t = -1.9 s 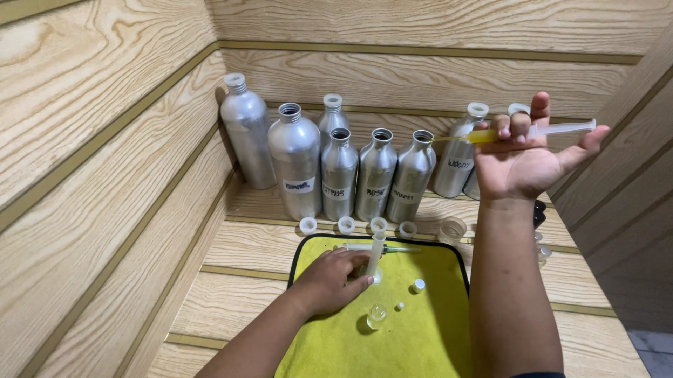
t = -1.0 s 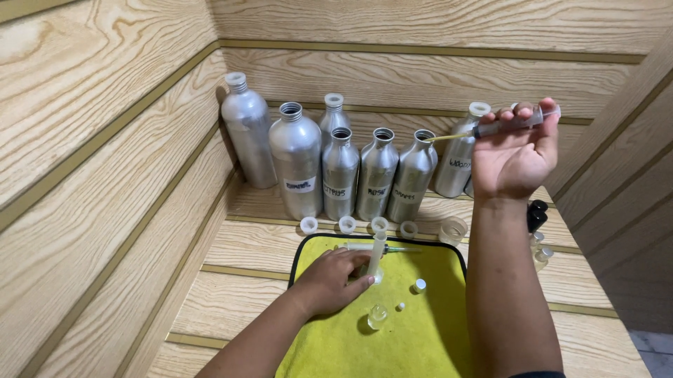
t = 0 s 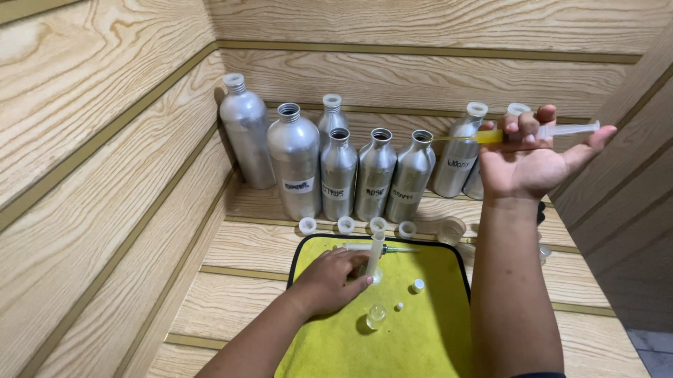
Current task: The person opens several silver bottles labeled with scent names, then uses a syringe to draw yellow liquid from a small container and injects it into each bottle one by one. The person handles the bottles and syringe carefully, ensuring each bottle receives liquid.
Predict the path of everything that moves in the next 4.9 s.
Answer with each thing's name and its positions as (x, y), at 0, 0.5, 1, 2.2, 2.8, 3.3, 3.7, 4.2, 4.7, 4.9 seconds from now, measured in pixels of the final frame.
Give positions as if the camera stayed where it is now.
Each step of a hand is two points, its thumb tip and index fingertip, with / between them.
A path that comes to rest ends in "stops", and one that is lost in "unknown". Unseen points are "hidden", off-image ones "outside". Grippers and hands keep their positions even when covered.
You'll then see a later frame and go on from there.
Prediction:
clear plastic syringe with long thin tube: (520, 133) (510, 131) (506, 126) (510, 131) (514, 133) (511, 132) (512, 131) (570, 133) (547, 133) (510, 143)
right hand: (610, 131)/(548, 119) (558, 121)/(544, 119) (550, 114)/(540, 107) (575, 122)/(540, 112) (597, 130)/(541, 123) (585, 125)/(537, 118) (591, 126)/(542, 113) (659, 148)/(617, 117) (620, 124)/(582, 108) (565, 123)/(530, 119)

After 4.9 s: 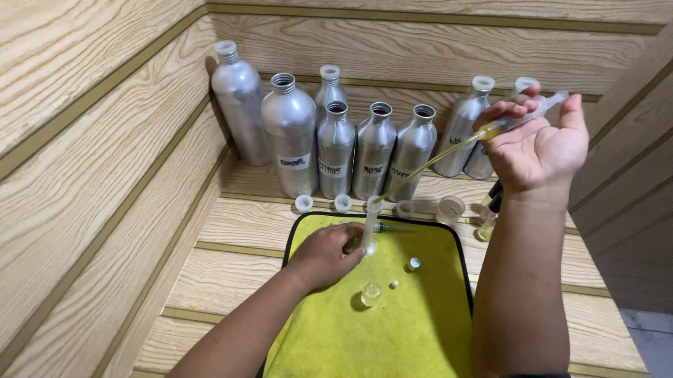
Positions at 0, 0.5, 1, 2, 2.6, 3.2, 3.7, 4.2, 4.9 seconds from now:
clear plastic syringe with long thin tube: (515, 119) (511, 123) (510, 125) (503, 115) (502, 125) (503, 133) (487, 124) (494, 125) (490, 128)
right hand: (575, 98)/(538, 92) (568, 98)/(534, 97) (573, 98)/(538, 99) (542, 87)/(527, 82) (565, 87)/(499, 69) (576, 90)/(499, 98) (523, 102)/(494, 95) (550, 85)/(509, 42) (536, 91)/(496, 92)

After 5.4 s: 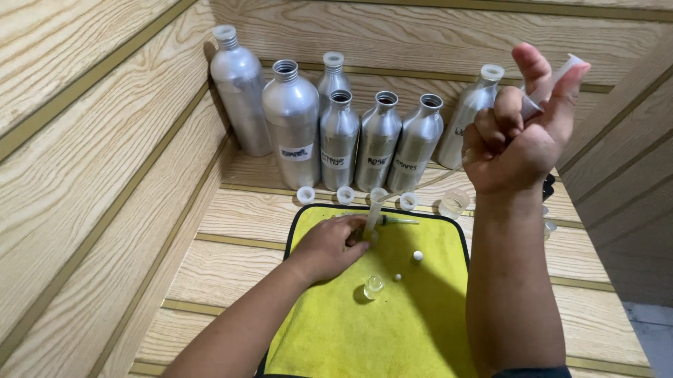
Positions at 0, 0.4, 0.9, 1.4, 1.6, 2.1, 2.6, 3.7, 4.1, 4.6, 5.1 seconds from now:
clear plastic syringe with long thin tube: (511, 120) (518, 124) (508, 116) (520, 122) (522, 124) (519, 109) (549, 65) (512, 85) (487, 89) (485, 93) (488, 96)
right hand: (583, 78)/(518, 53) (566, 84)/(529, 91) (557, 71)/(522, 82) (619, 84)/(524, 52) (621, 81)/(528, 65) (565, 87)/(554, 74) (599, 75)/(612, 54) (563, 80)/(555, 64) (531, 76)/(527, 64) (532, 77)/(529, 58) (552, 82)/(521, 61)

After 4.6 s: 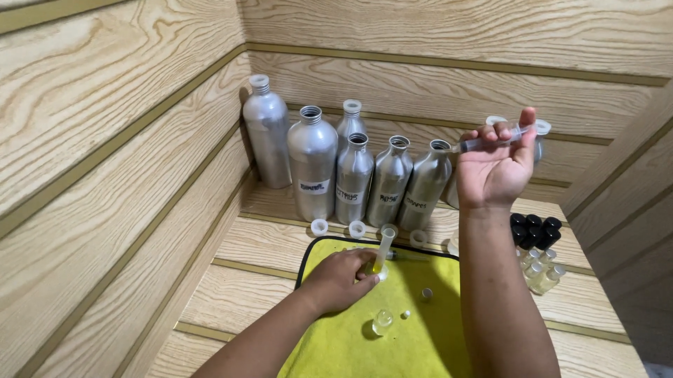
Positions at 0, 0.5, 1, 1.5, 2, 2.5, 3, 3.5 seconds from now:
clear plastic syringe with long thin tube: (491, 141) (494, 144) (497, 143) (499, 148) (495, 147) (501, 141) (508, 149) (504, 151)
right hand: (534, 129)/(530, 113) (552, 134)/(523, 116) (556, 139)/(526, 117) (570, 147)/(526, 121) (541, 139)/(527, 125) (550, 129)/(542, 123) (588, 152)/(540, 104) (584, 151)/(532, 119)

